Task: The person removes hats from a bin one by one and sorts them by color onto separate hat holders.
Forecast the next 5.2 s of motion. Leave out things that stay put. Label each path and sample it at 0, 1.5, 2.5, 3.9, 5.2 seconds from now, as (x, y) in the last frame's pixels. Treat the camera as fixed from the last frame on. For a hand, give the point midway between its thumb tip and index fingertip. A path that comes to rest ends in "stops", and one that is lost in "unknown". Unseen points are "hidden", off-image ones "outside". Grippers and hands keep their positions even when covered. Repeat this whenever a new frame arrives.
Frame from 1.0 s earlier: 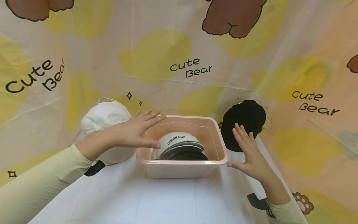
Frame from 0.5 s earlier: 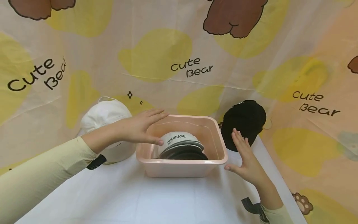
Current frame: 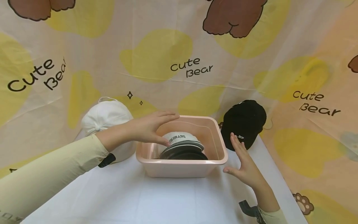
white Colorado baseball cap: (180, 139) (183, 138) (176, 135) (173, 122) (154, 86)
left hand: (173, 131) (175, 144) (168, 129) (164, 99) (129, 66)

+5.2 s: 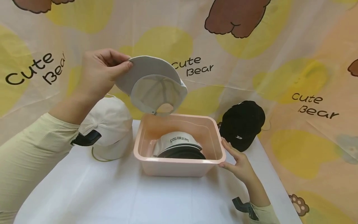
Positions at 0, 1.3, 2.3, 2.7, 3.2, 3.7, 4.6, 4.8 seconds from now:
white Colorado baseball cap: (155, 84) (111, 71) (109, 97) (110, 108) (110, 113) (111, 120) (110, 132) (112, 131)
left hand: (130, 62) (81, 69) (84, 122) (85, 135) (81, 141) (80, 150) (92, 169) (91, 168)

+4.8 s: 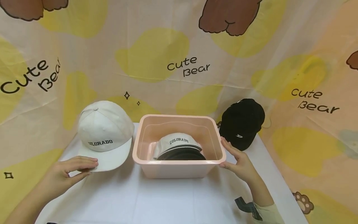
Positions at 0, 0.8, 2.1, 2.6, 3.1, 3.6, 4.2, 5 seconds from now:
white Colorado baseball cap: (105, 134) (101, 123) stops
left hand: (89, 171) (96, 152) (132, 129) (154, 120) (178, 118) (186, 128) (186, 140) (184, 145)

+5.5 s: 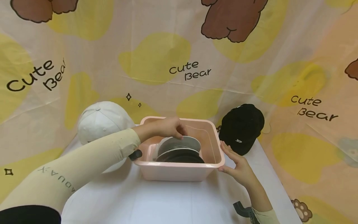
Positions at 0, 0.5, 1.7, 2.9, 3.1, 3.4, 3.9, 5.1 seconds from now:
white Colorado baseball cap: (177, 144) (177, 142) (174, 127) (170, 100) (168, 95) (161, 89) (148, 81) (106, 83)
left hand: (182, 139) (178, 135) (173, 113) (157, 87) (152, 84) (144, 79) (129, 74) (81, 93)

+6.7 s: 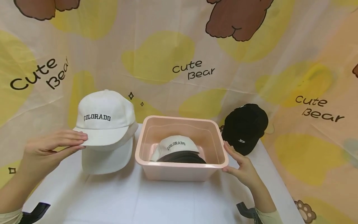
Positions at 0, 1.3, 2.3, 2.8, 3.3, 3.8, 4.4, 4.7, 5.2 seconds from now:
white Colorado baseball cap: (105, 118) (107, 130) (108, 124) stops
left hand: (77, 147) (98, 162) (119, 138) (147, 128) (165, 121) (175, 131) (183, 139) (186, 145) (182, 149)

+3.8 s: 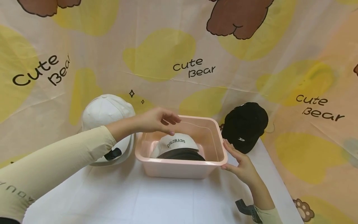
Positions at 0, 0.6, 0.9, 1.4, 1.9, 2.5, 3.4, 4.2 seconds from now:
white Colorado baseball cap: (176, 144) (176, 144) (176, 144) (176, 148) (174, 145) (175, 135) (180, 116) (166, 90)
left hand: (175, 129) (183, 136) (186, 142) (181, 147) (174, 143) (173, 118) (174, 94) (147, 77)

